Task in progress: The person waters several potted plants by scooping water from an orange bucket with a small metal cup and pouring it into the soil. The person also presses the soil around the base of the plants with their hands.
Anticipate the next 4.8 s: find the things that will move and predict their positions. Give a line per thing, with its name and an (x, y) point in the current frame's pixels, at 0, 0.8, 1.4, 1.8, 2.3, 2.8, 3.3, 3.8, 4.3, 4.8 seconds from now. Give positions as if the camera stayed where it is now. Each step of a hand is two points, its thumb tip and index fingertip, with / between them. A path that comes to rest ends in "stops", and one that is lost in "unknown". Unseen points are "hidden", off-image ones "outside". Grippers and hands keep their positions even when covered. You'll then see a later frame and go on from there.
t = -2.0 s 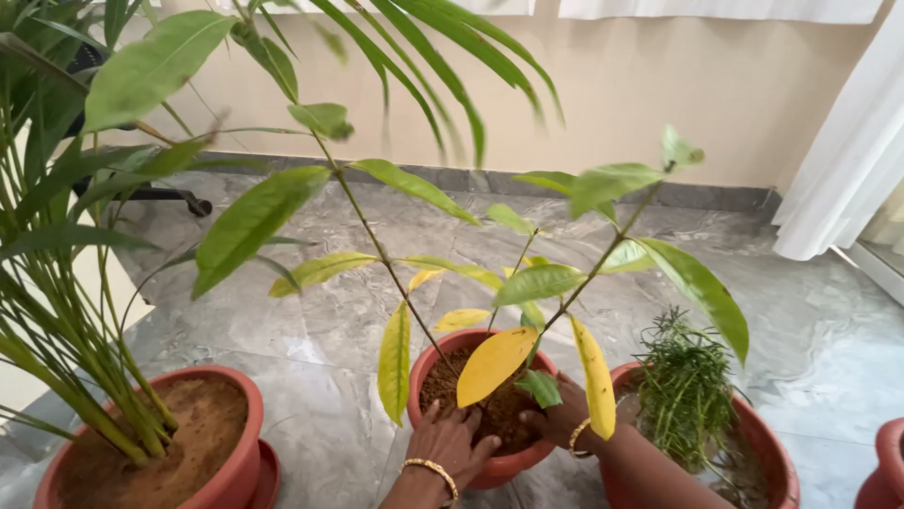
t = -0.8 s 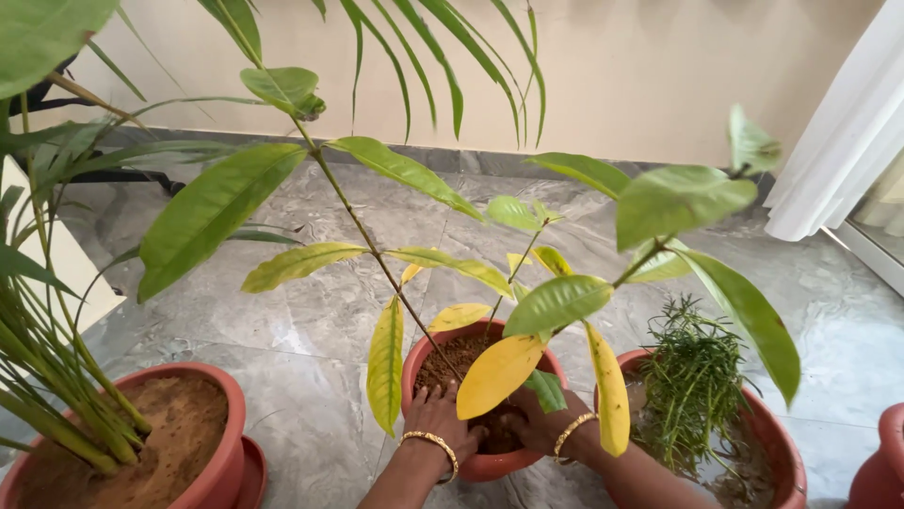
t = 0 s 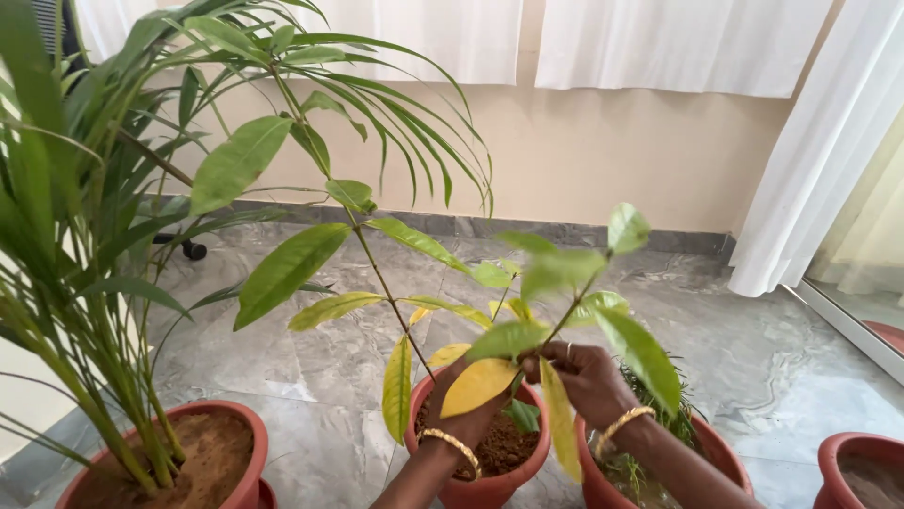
sapling with green and yellow leaves: (473, 314) (470, 321) (453, 318) (469, 313) (451, 316) (464, 312) (427, 324) (427, 321) (443, 328) (465, 332)
left hand: (519, 375)/(509, 359) (494, 387)/(488, 381) (500, 392)/(503, 387) (496, 392)/(474, 378) (458, 367)/(458, 357) (423, 344)/(419, 340) (415, 357)/(425, 361) (417, 358)/(422, 357) (421, 373)/(426, 362) (470, 473)/(455, 440)
right hand: (529, 366)/(521, 356) (517, 403)/(518, 383) (533, 358)/(528, 349) (552, 349)/(546, 346) (550, 350)/(545, 344) (527, 364)/(530, 382) (435, 388)/(438, 385) (447, 369)/(447, 363) (436, 390)/(430, 370) (485, 480)/(476, 466)

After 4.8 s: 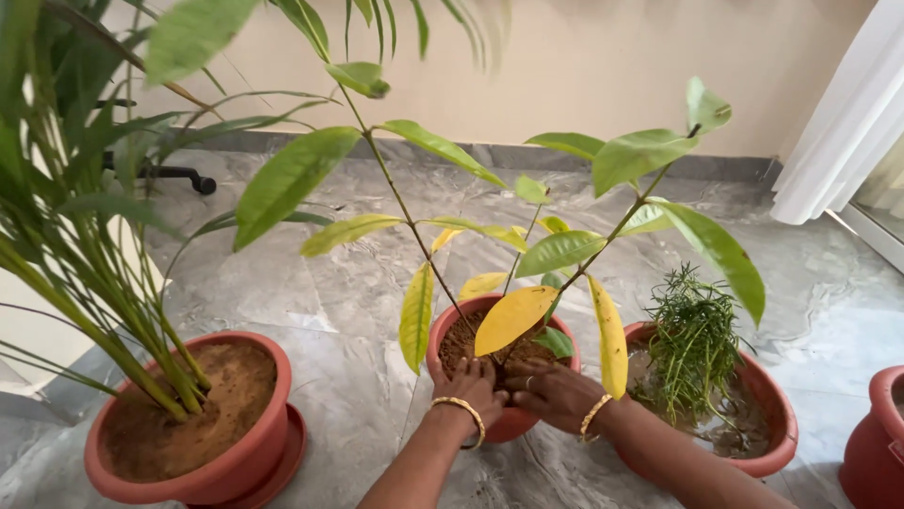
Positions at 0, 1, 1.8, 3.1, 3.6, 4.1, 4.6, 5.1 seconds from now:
left hand: (502, 392)/(485, 361) (494, 399)/(482, 353) (503, 414)/(476, 344) (514, 398)/(470, 334) (518, 402)/(468, 324) (512, 378)/(469, 320) (506, 383)/(476, 324) (526, 408)/(489, 352)
right hand: (518, 399)/(508, 386) (549, 382)/(544, 371) (540, 344)/(532, 316) (524, 388)/(513, 376) (529, 364)/(522, 354) (526, 360)/(519, 351) (533, 359)/(526, 351) (568, 373)/(560, 363)

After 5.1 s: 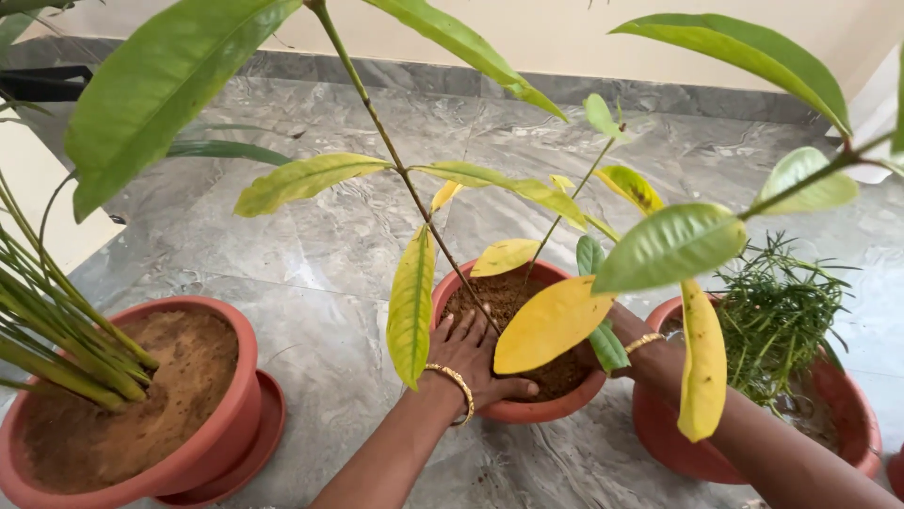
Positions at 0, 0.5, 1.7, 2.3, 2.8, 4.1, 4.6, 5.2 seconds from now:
left hand: (537, 392)/(494, 320) (518, 384)/(497, 333) (468, 367)/(477, 347) (510, 381)/(483, 319) (510, 367)/(493, 321) (511, 380)/(500, 327) (501, 376)/(495, 329) (502, 372)/(490, 341)
right hand: (585, 347)/(575, 335) (568, 359)/(556, 338) (531, 396)/(511, 395) (551, 384)/(527, 375) (544, 365)/(527, 337) (552, 367)/(525, 339) (572, 348)/(552, 323) (535, 340)/(527, 313)

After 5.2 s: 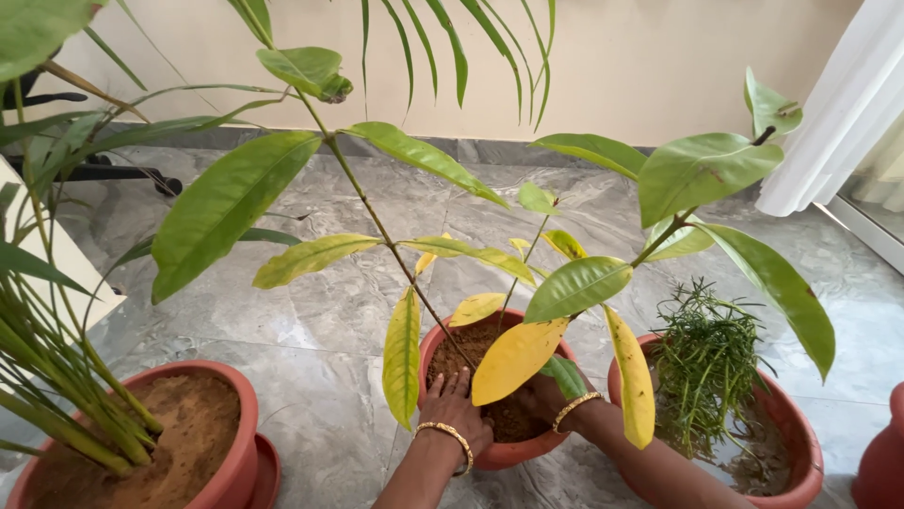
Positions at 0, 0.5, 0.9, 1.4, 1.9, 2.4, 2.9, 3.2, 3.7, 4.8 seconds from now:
left hand: (487, 423)/(475, 394) (488, 420)/(475, 383) (490, 415)/(473, 388) (610, 453)/(554, 408) outside/(831, 448) outside/(859, 462) (634, 436)/(623, 416) (490, 423)/(490, 402) (484, 419)/(470, 384) (488, 413)/(468, 369)
right hand: (517, 391)/(508, 364) (514, 376)/(508, 360) (532, 385)/(537, 365) (691, 455)/(691, 451) outside outside (667, 419)/(663, 407) (560, 419)/(555, 404) (546, 417)/(530, 386) (537, 394)/(530, 378)

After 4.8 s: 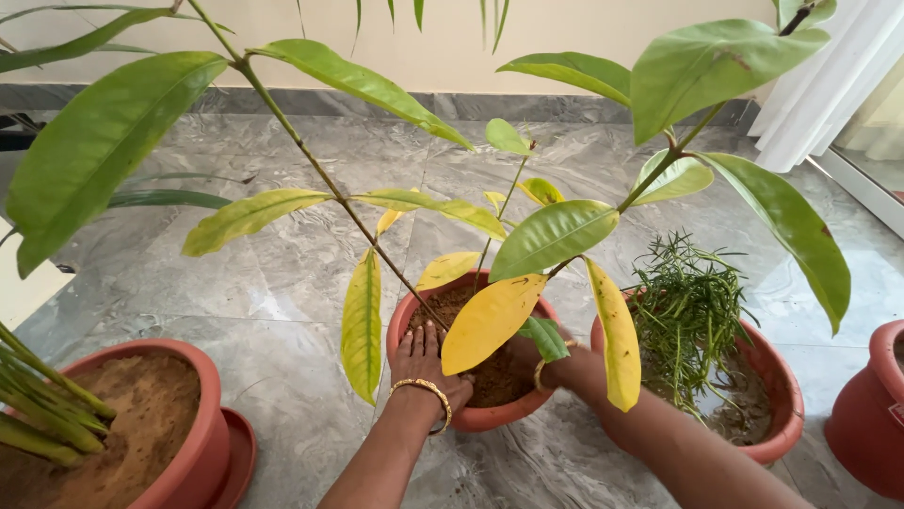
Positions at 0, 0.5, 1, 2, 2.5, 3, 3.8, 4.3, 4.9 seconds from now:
left hand: (467, 378)/(447, 334) (460, 361)/(448, 315) (462, 366)/(467, 330) (448, 387)/(442, 365) (446, 375)/(441, 342) (464, 390)/(464, 371) (477, 366)/(470, 327) (471, 349)/(464, 309) (476, 386)/(462, 358)
right hand: (518, 357)/(511, 340) (491, 363)/(474, 336) (501, 368)/(484, 346) (511, 371)/(499, 344) (491, 411)/(451, 402) (528, 385)/(502, 381) (515, 347)/(500, 332) (501, 337)/(490, 322) (506, 367)/(494, 351)

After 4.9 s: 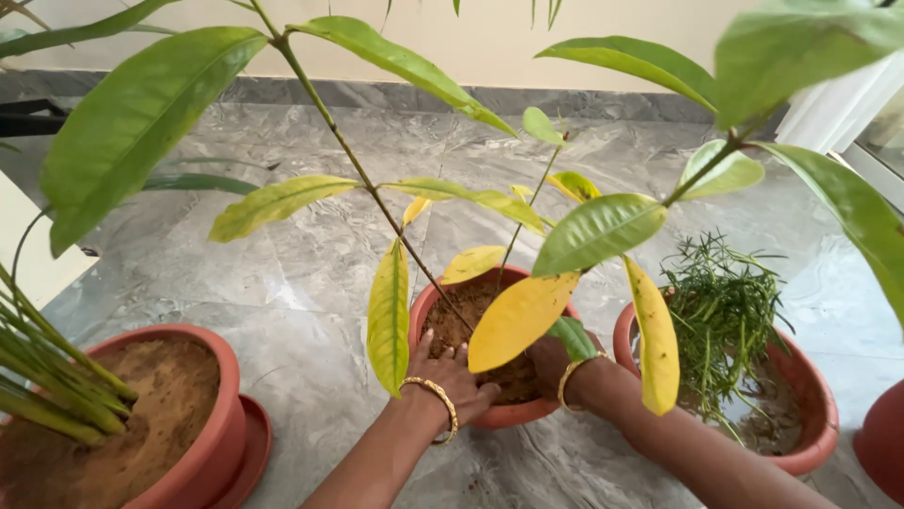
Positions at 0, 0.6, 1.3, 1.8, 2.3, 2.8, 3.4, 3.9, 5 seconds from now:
left hand: (491, 385)/(476, 356) (498, 406)/(482, 405) (484, 401)/(472, 385) (485, 405)/(493, 408) (477, 375)/(470, 340) (486, 372)/(488, 328) (472, 343)/(473, 305) (497, 380)/(481, 341) (524, 390)/(509, 393)
right hand: (521, 366)/(509, 349) (548, 390)/(541, 379) (534, 387)/(496, 372) (542, 392)/(530, 385) (546, 358)/(531, 333) (525, 339)/(514, 321) (510, 316)/(506, 304) (543, 371)/(535, 351) (544, 352)/(544, 336)

